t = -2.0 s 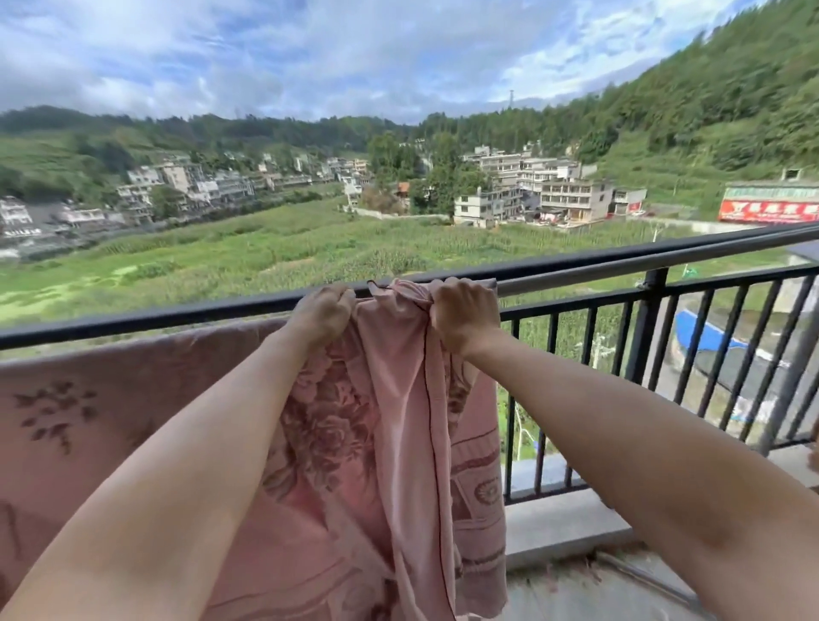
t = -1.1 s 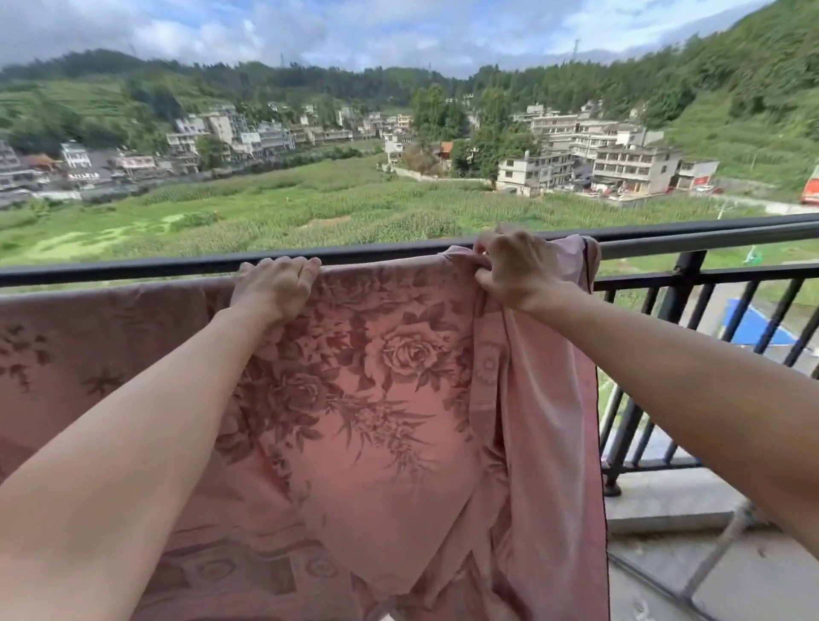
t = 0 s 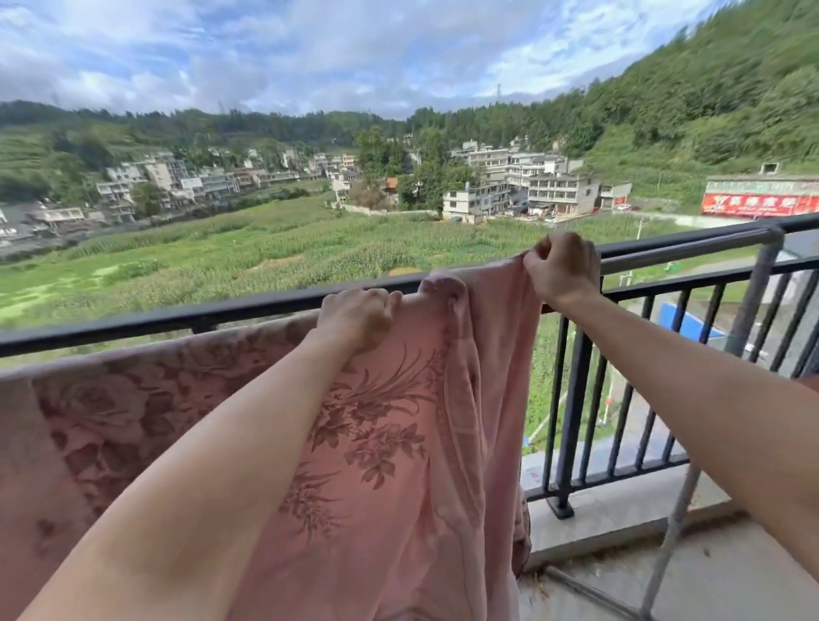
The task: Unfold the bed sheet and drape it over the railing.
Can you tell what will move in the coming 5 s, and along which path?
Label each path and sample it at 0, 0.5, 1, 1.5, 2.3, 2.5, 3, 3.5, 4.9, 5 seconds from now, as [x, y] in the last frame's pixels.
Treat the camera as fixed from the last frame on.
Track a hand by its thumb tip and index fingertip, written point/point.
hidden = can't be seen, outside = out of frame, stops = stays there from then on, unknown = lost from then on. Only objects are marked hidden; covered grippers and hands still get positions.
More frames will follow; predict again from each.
pink floral bed sheet: [320, 461] [326, 449] [341, 489] [317, 589] outside outside outside hidden outside outside
left hand: [399, 290]/[382, 310] [412, 282]/[398, 301] [392, 286]/[370, 331] [359, 307]/[342, 327] [367, 327]/[332, 361] [463, 359]/[411, 421] [425, 429]/[365, 511] outside [152, 360]/[158, 348] [98, 348]/[107, 345]
right hand: [533, 256]/[532, 268] [535, 249]/[553, 246] [613, 241]/[616, 247] [609, 281]/[639, 291] [564, 298]/[600, 291] [586, 260]/[617, 264] [703, 458]/[736, 505] unknown

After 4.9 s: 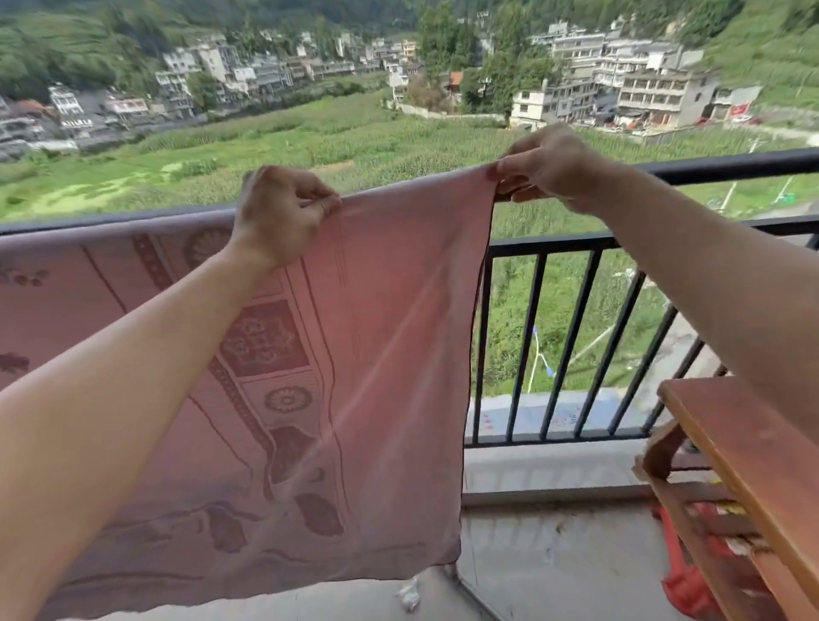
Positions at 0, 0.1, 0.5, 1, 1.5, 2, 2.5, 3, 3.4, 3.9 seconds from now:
pink floral bed sheet: [243, 397] [238, 394] [131, 368] outside [166, 370] [166, 370] [166, 370] [166, 370] [166, 370] outside
gray pipe drying rack: [467, 592] [467, 592] [467, 592] [467, 592] [467, 592] [467, 592] [467, 592] [467, 592] [467, 592] outside
left hand: [337, 196]/[336, 192] [309, 189]/[309, 189] [195, 181]/[188, 183] outside outside outside outside outside outside outside
right hand: [494, 171]/[494, 180] [461, 162]/[459, 171] [359, 125]/[361, 155] [176, 141]/[187, 134] outside outside outside outside outside outside

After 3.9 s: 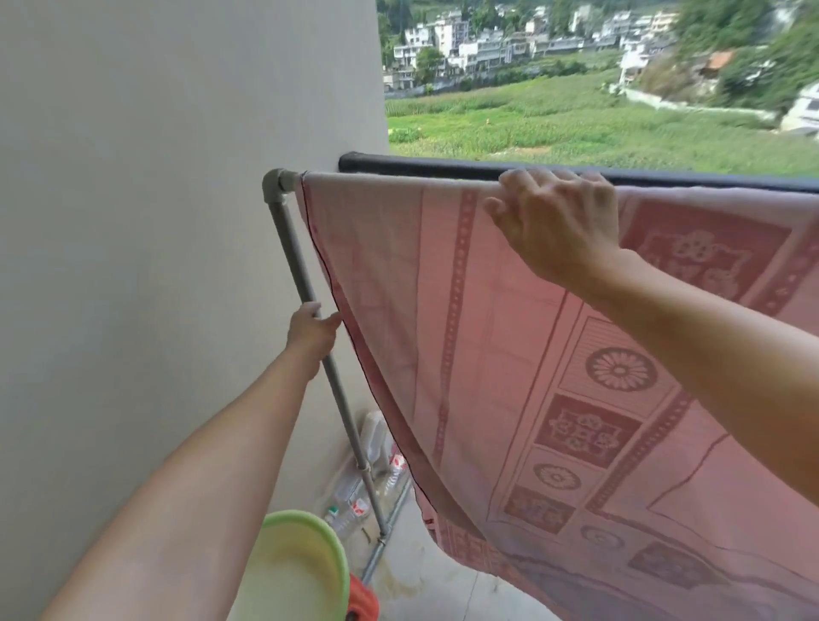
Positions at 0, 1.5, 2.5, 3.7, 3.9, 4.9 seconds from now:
pink floral bed sheet: [589, 384] [512, 505] [462, 374] [452, 373] [441, 374] [445, 363]
gray pipe drying rack: [333, 371] [319, 265] outside stops
left hand: [341, 315]/[324, 309] [268, 392]/[264, 430] [312, 166]/[300, 172] [258, 172]/[254, 185] [253, 171]/[241, 169] [262, 163]/[262, 174]
right hand: [491, 197]/[515, 187] [442, 232]/[463, 187] [418, 177]/[420, 178] [393, 188]/[412, 206] [396, 179]/[399, 182] [378, 170]/[384, 172]

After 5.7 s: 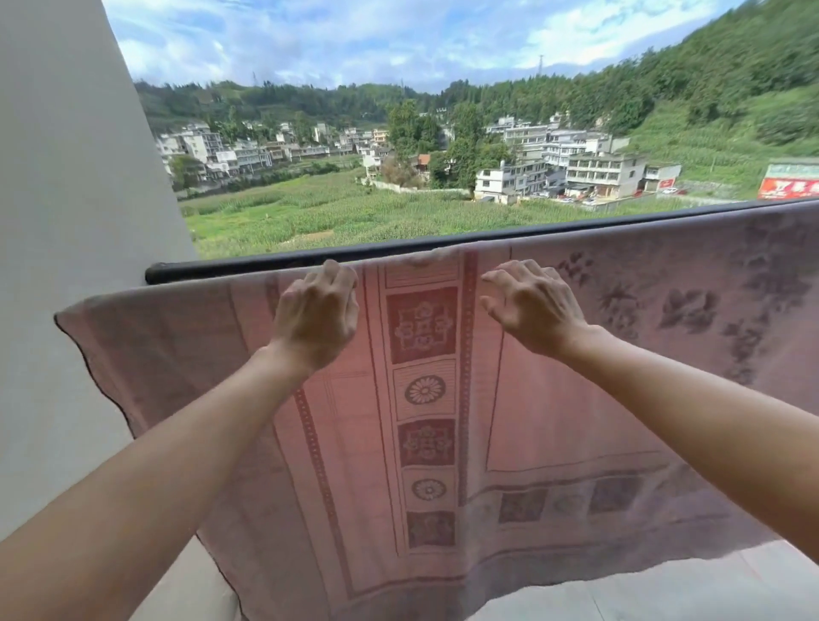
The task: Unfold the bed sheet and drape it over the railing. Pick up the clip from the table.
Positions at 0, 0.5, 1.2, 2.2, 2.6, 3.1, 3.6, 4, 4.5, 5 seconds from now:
left hand: [346, 294]/[347, 292] [720, 399]/[711, 392] outside outside outside outside outside outside outside outside
right hand: [484, 301]/[490, 282] outside outside outside outside outside outside outside outside outside

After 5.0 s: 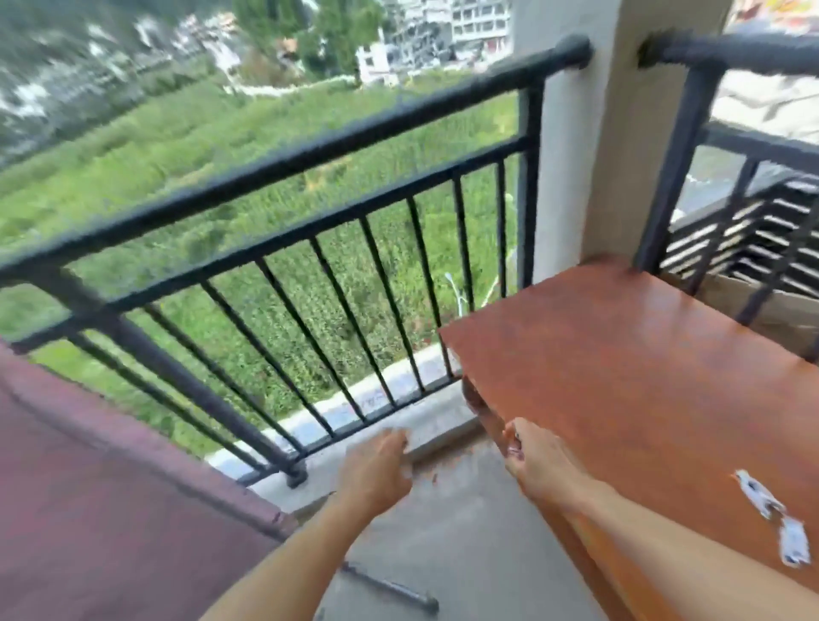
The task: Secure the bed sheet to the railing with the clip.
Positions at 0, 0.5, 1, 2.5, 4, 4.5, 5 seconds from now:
pink floral bed sheet: [102, 506] [102, 506] outside outside outside outside outside
white plastic clip: [514, 444] [207, 407] [56, 358] [11, 316] outside stops
white plastic clip: hidden hidden hidden hidden [99, 523] [149, 486] [210, 453]
left hand: [403, 458]/[404, 443] [41, 423]/[39, 428] outside outside [111, 511]/[127, 492] [153, 504]/[139, 501] [135, 465]/[149, 442]
right hand: [510, 452]/[505, 437] [173, 429]/[195, 399] [1, 377]/[29, 377] [1, 309]/[11, 306] [163, 468]/[173, 469] [165, 486]/[171, 480] [220, 452]/[232, 452]

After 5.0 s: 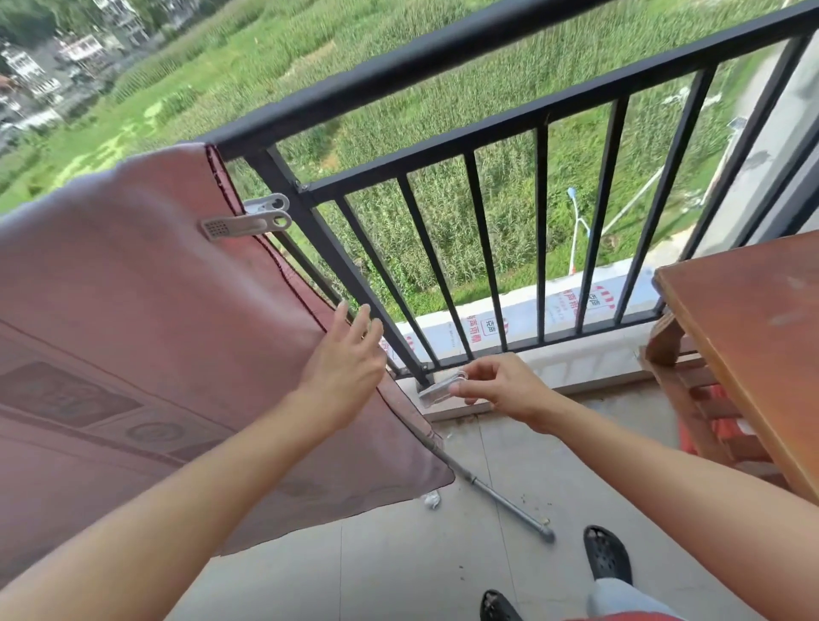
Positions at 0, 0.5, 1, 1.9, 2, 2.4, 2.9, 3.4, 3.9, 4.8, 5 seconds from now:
pink floral bed sheet: [160, 359] [191, 348] [197, 360] [176, 365] [175, 364] [187, 357] [343, 411] stops
white plastic clip: [442, 389] [496, 409] [486, 428] [412, 407] [412, 405] [420, 409] [420, 409] hidden hidden hidden hidden
left hand: [359, 379]/[369, 357] [358, 340]/[368, 345] [378, 378]/[383, 383] [387, 379]/[393, 385] [388, 380]/[394, 386] [405, 388]/[405, 385] [642, 456]/[627, 440] outside outside outside [660, 467]/[643, 426]
right hand: [448, 388]/[456, 389] [507, 412]/[510, 413] [489, 438]/[496, 433] [417, 411]/[423, 405] [418, 411]/[423, 400] [445, 424]/[455, 389] [816, 544]/[818, 528] outside outside outside outside

